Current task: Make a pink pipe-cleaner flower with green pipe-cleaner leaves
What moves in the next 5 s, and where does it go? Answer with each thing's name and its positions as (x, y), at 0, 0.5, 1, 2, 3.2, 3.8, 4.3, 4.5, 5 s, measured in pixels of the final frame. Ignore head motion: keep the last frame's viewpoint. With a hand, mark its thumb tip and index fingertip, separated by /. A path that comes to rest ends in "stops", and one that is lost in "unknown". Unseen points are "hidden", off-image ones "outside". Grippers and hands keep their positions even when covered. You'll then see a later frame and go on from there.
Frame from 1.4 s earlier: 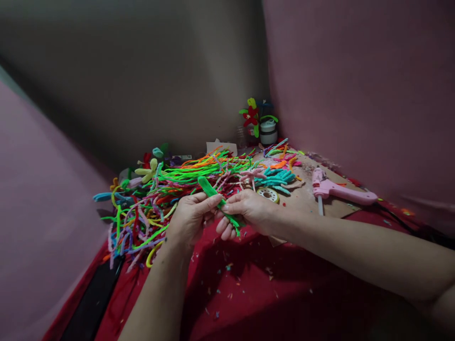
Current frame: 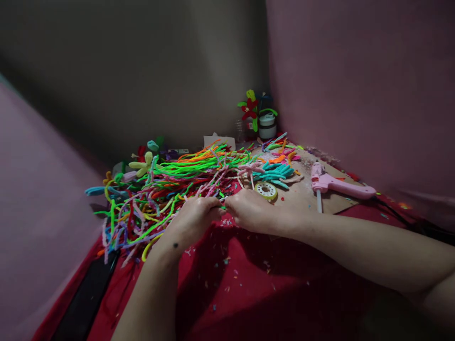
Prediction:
folded green pipe-cleaner leaf: (222, 204) (221, 204) (224, 204) (223, 209) (209, 202) (218, 198) (224, 195) (221, 187) (225, 196)
left hand: (221, 211)/(224, 216) (216, 210)/(219, 218) (220, 212)/(221, 219) (219, 215)/(219, 221) (217, 200)/(210, 211) (225, 204)/(223, 212) (218, 200)/(222, 204) (217, 193)/(220, 196) (220, 202)/(221, 212)
right hand: (232, 212)/(231, 214) (227, 204)/(225, 213) (231, 212)/(232, 217) (229, 214)/(232, 221) (221, 195)/(223, 197) (223, 197)/(224, 204) unknown

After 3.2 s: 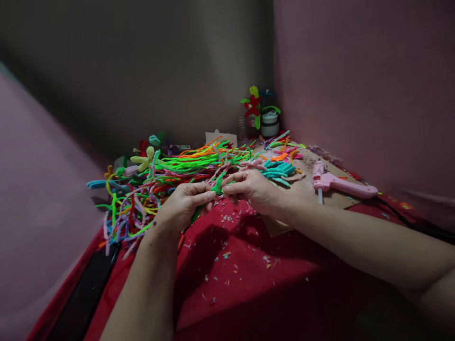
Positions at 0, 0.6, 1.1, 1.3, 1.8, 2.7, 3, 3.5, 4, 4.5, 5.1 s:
folded green pipe-cleaner leaf: (210, 197) (219, 194) (225, 190) (222, 183) (226, 192) (209, 172) (210, 181) (216, 195) (216, 201) (220, 190) (218, 186)
left hand: (218, 195)/(212, 206) (226, 200)/(224, 207) (220, 196)/(223, 200) (219, 188)/(221, 192) (221, 198)/(222, 207) (213, 177)/(211, 179) (224, 185)/(223, 193) (213, 181)/(208, 187) (203, 179)/(205, 188) (209, 178)/(211, 187) (227, 192)/(220, 202)

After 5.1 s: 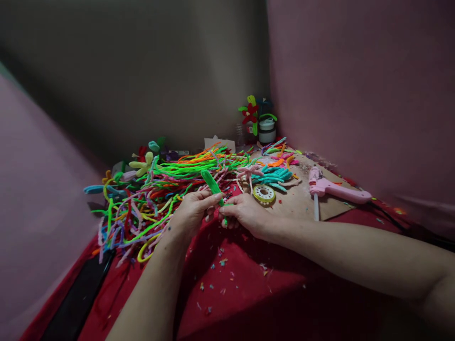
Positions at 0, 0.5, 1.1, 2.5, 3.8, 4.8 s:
folded green pipe-cleaner leaf: (215, 191) (213, 187) (237, 193) (240, 196) stops
left hand: (224, 197)/(218, 207) (224, 198)/(218, 202) (242, 204)/(236, 209) (178, 173)/(184, 173) (175, 162)/(181, 163) (188, 193)/(197, 185)
right hand: (222, 214)/(222, 220) (207, 237)/(217, 246) (208, 259)/(221, 263) (210, 255)/(223, 258) (209, 261)/(221, 262) (214, 220)/(228, 231)

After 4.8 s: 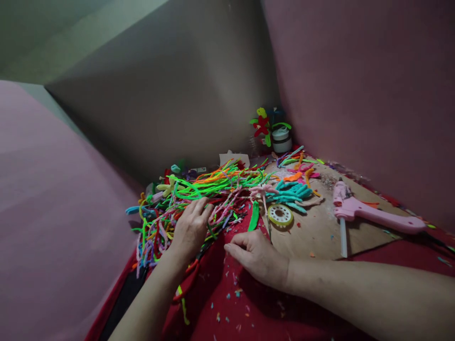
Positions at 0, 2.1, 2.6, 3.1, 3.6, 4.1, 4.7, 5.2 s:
pair of long green pipe cleaners: hidden hidden hidden hidden hidden (204, 201) (187, 200) (237, 211)
right hand: (228, 247)/(242, 260) (224, 268)/(238, 279) (225, 269)/(238, 280) (225, 268)/(238, 280) (224, 269)/(239, 279) (225, 269)/(241, 278) (224, 264)/(242, 274) (232, 217)/(236, 225)

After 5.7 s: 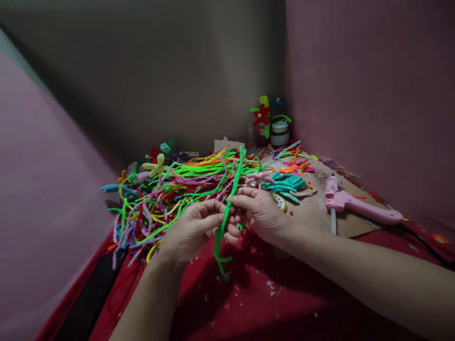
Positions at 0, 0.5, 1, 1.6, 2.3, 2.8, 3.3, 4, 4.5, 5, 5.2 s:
pair of long green pipe cleaners: (230, 206) (227, 201) (222, 206) (221, 211) (227, 207) (226, 217) (223, 211) (223, 214) (224, 214) (223, 220) (222, 219)
left hand: (230, 217)/(230, 215) (230, 213)/(223, 219) (219, 205)/(220, 202) (224, 207)/(209, 216) (220, 204)/(218, 209) (225, 208)/(222, 206) (224, 209)/(221, 220) (221, 209)/(216, 209) (224, 210)/(217, 218) (221, 212)/(220, 217) (222, 212)/(221, 215)
right hand: (229, 199)/(234, 205) (225, 210)/(225, 206) (222, 213)/(224, 212) (219, 217)/(226, 218) (230, 211)/(226, 205) (223, 232)/(226, 231) (224, 223)/(227, 222) (227, 222)/(225, 212) (221, 212)/(231, 206) (223, 230)/(224, 216) (222, 226)/(222, 209)

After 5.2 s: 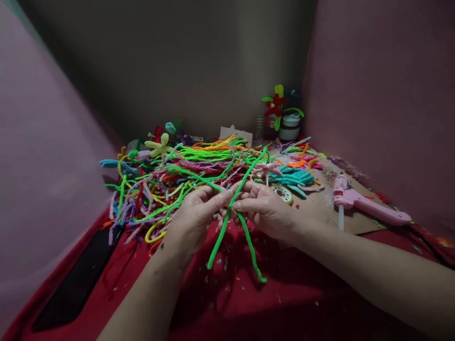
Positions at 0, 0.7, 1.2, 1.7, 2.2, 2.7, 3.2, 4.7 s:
pair of long green pipe cleaners: (232, 202) (233, 196) (233, 196) (225, 203) (229, 198) (228, 196) (228, 200) (237, 189)
left hand: (232, 195)/(229, 198) (234, 203)/(231, 199) (235, 203)/(229, 209) (227, 207)/(222, 210) (222, 205)/(223, 208) (225, 202)/(229, 207) (223, 214)/(229, 207) (233, 206)/(239, 205)
right hand: (232, 208)/(232, 192) (233, 193)/(233, 197) (234, 196)/(236, 201) (231, 203)/(228, 213) (226, 197)/(236, 197) (227, 194)/(236, 200) (236, 204)/(248, 209) (239, 187)/(240, 194)

